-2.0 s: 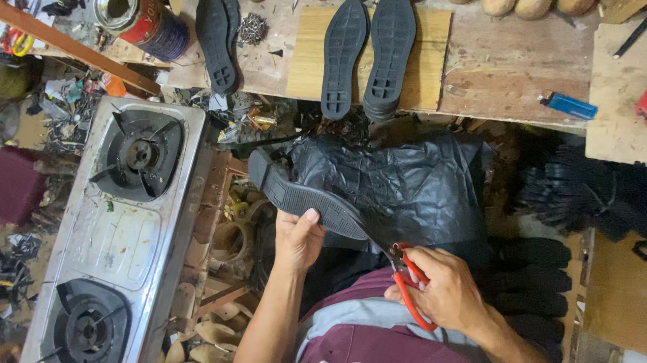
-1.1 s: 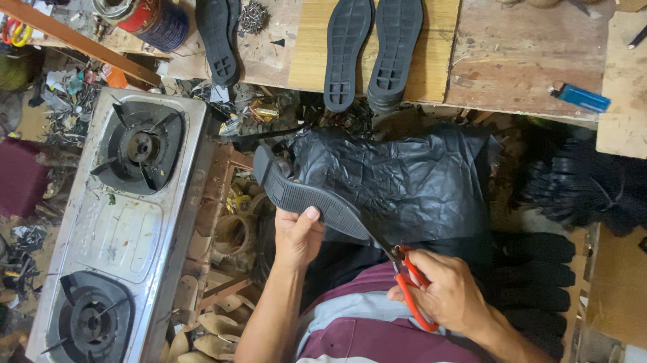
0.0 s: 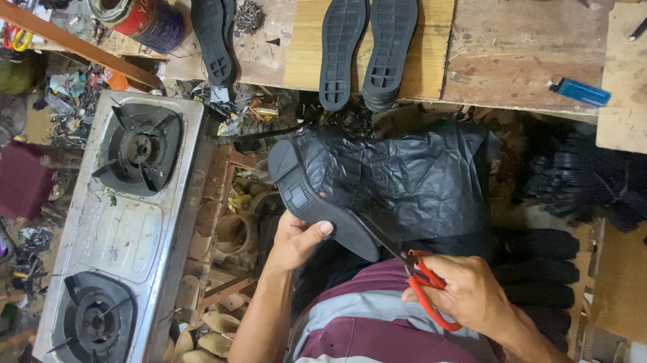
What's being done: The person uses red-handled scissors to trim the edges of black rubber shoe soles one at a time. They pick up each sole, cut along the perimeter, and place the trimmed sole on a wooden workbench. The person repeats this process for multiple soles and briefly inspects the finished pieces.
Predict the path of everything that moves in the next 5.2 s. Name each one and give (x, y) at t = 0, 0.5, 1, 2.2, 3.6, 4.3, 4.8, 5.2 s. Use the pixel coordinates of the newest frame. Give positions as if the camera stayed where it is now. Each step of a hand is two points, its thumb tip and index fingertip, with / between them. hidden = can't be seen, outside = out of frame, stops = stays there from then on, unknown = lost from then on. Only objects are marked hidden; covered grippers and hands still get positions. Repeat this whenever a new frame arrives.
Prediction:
red-handled scissors: (410, 264) (411, 259) (396, 256) (390, 243) (415, 263) (422, 240) (405, 233) (419, 238)
black rubber shoe sole: (319, 207) (349, 213) (362, 241) (355, 224) (349, 237) (324, 251) (340, 248) (333, 254)
left hand: (326, 227)/(325, 202) (343, 214)/(337, 180) (360, 232)/(359, 207) (345, 224)/(352, 199) (346, 248)/(359, 217) (287, 187)/(336, 162) (323, 206)/(363, 200) (328, 207)/(361, 230)
right hand: (403, 297)/(423, 277) (398, 281)/(415, 275) (396, 276)/(401, 262) (374, 280)/(398, 236) (408, 309)/(422, 262) (414, 269)/(436, 247) (400, 263)/(424, 236) (418, 264)/(432, 237)

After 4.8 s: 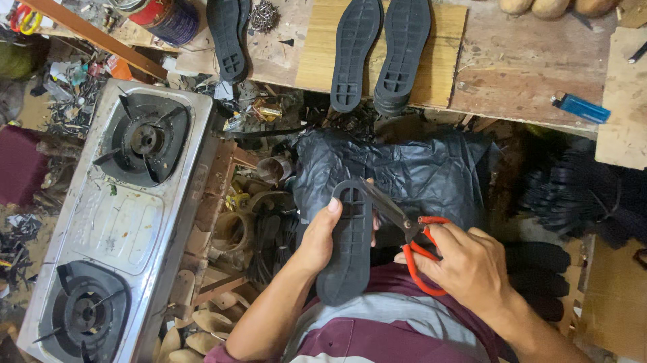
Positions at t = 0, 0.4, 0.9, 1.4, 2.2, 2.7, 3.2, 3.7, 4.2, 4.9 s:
red-handled scissors: (410, 231) (424, 237) (431, 230) (418, 234) (416, 225) (417, 219) (414, 214) (418, 218) (401, 224) (401, 237)
black rubber shoe sole: (347, 243) (339, 249) (328, 162) (354, 49) (360, 38) (358, 44) stops
black rubber shoe sole: (225, 32) (225, 32) (225, 32) (225, 32) (225, 32) (229, 11) (220, 21) (302, 150) (356, 188) (362, 202)
left hand: (332, 201)/(370, 197) (336, 202)/(366, 227) (317, 172)/(291, 126) (359, 97)/(333, 84) (369, 88)/(340, 57) (261, 45)/(233, 37) (217, 64)/(225, 45) (288, 137)/(287, 119) (344, 185)/(335, 161) (352, 202)/(343, 179)
right hand: (405, 260)/(430, 234) (422, 262)/(437, 236) (422, 252)/(439, 240) (414, 251)/(431, 237) (411, 241)/(428, 225) (411, 238)/(427, 223) (409, 231)/(426, 219) (414, 234)/(419, 227) (387, 249)/(406, 220) (385, 267)/(408, 242)

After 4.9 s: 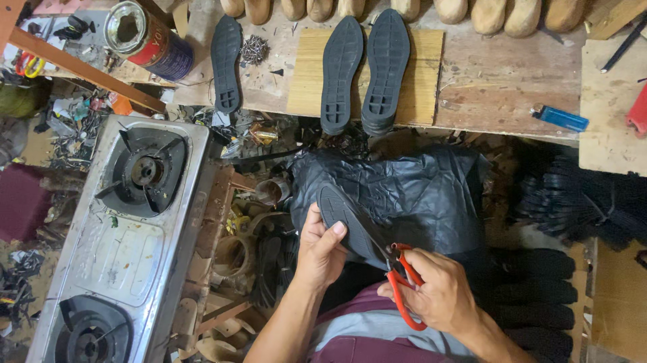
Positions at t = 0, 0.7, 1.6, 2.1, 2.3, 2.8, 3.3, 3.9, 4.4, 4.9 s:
red-handled scissors: (392, 259) (397, 264) (399, 259) (406, 258) (408, 261) (412, 266) (422, 279) (423, 279) (431, 285) (427, 288)
black rubber shoe sole: (351, 226) (349, 229) (353, 235) (354, 239) (352, 240) (349, 246) (345, 253) (348, 257) (349, 261) (353, 271)
left hand: (342, 226)/(333, 203) (341, 230)/(334, 207) (346, 239)/(347, 217) (345, 240)/(351, 221) (344, 242)/(350, 227) (340, 245)/(349, 230) (336, 254)/(346, 240) (339, 259)/(350, 245) (340, 265)/(358, 221) (350, 278)/(371, 223)
right hand: (378, 290)/(400, 264) (387, 293)/(409, 273) (390, 291)/(411, 271) (396, 295)/(414, 253) (396, 298)/(415, 261) (402, 308)/(419, 271) (421, 324)/(431, 281) (424, 324)/(429, 275) (439, 325)/(458, 300) (439, 330)/(454, 297)

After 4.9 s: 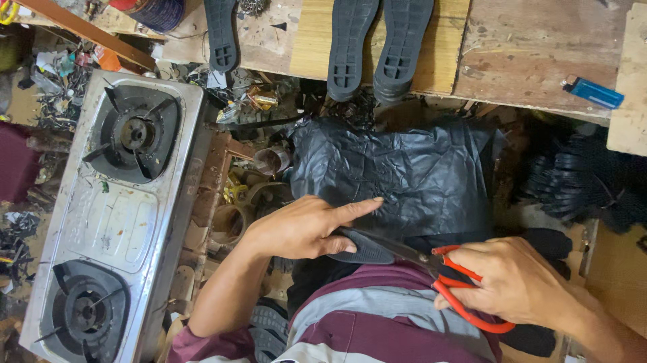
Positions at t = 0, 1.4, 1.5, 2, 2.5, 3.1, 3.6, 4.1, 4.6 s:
red-handled scissors: (432, 265) (426, 247) (424, 250) (420, 260) (420, 260) (416, 262) (409, 255) (411, 254) (401, 251)
black rubber shoe sole: (359, 247) (342, 185) (339, 186) (331, 189) (327, 187) (339, 198) (352, 216) (361, 222) (365, 237)
left hand: (354, 252)/(379, 196) (344, 203)/(328, 165) (344, 204)/(329, 166) (340, 211)/(326, 175) (335, 211)/(323, 174) (345, 222)/(339, 184) (342, 204)/(337, 177) (353, 214)/(353, 187) (360, 219)/(361, 195)
right hand: (442, 308)/(460, 276) (415, 277)/(429, 254) (413, 281)/(429, 252) (410, 292)/(430, 268) (411, 289)/(431, 270) (409, 295)/(425, 271) (400, 282)/(409, 271) (403, 276)/(411, 281) (399, 269)/(403, 260)

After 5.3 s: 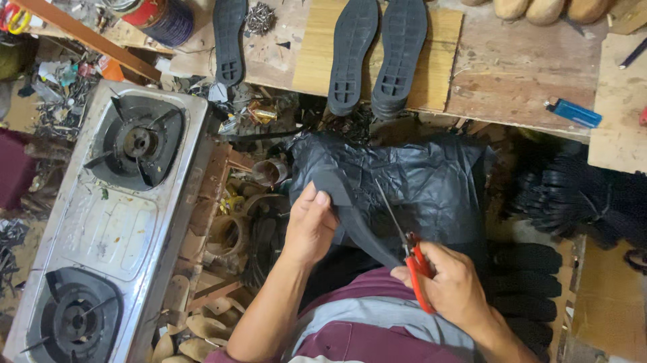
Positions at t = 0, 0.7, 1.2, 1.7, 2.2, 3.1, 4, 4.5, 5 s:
red-handled scissors: (409, 249) (403, 252) (423, 264) (421, 263) (436, 257) (407, 234) (429, 249) (438, 241) (418, 241)
black rubber shoe sole: (351, 216) (361, 228) (354, 230) (363, 237) (340, 225) (349, 258) (338, 271) (331, 257) (348, 35)
left hand: (324, 195)/(337, 181) (345, 228)/(355, 204) (343, 237)/(354, 210) (354, 243)/(366, 218) (342, 242)/(345, 205) (325, 199)/(373, 211) (341, 209)/(377, 245) (342, 203)/(370, 213) (349, 91)/(325, 82)
right hand: (394, 275)/(414, 260) (387, 293)/(410, 248) (416, 306)/(441, 275) (416, 307)/(437, 266) (432, 293)/(449, 266) (405, 262)/(427, 234) (433, 279)/(448, 244) (438, 272)/(454, 244) (416, 258)/(432, 246)

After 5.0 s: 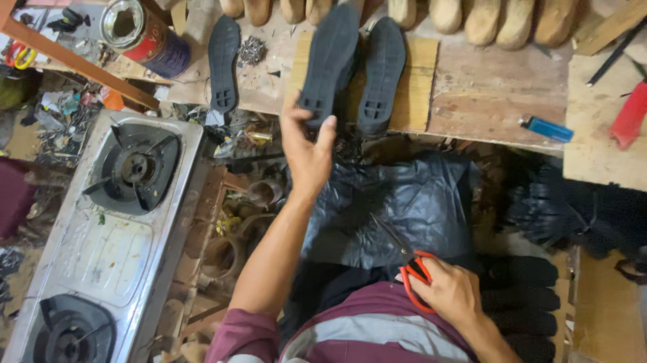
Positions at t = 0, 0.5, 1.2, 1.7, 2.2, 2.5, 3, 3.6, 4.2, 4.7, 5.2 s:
red-handled scissors: (406, 258) (410, 247) (427, 217) (389, 223) (374, 230) (380, 239) (389, 249) (396, 245) (467, 226) (421, 240) (419, 236)
black rubber shoe sole: (328, 69) (340, 70) (315, 181) (327, 243) (288, 218) (283, 242) (285, 236) (302, 240) (369, 245) (323, 65) (340, 65)
left hand: (331, 119)/(309, 111) (347, 117)/(327, 115) (240, 189)/(240, 168) (345, 246)/(348, 229) (300, 215)/(277, 193) (308, 228)/(287, 203) (304, 233)/(290, 205) (327, 245)/(319, 215) (297, 237)/(305, 220) (317, 114)/(302, 98) (332, 112)/(319, 103)
right hand: (405, 276)/(421, 263) (407, 264)/(421, 247) (429, 240)/(412, 235) (376, 258)/(382, 240) (364, 260)/(386, 231) (372, 269)/(394, 245) (390, 277)/(407, 248) (385, 273)/(396, 253) (450, 255)/(447, 243) (406, 260)/(410, 251) (404, 255)/(411, 248)

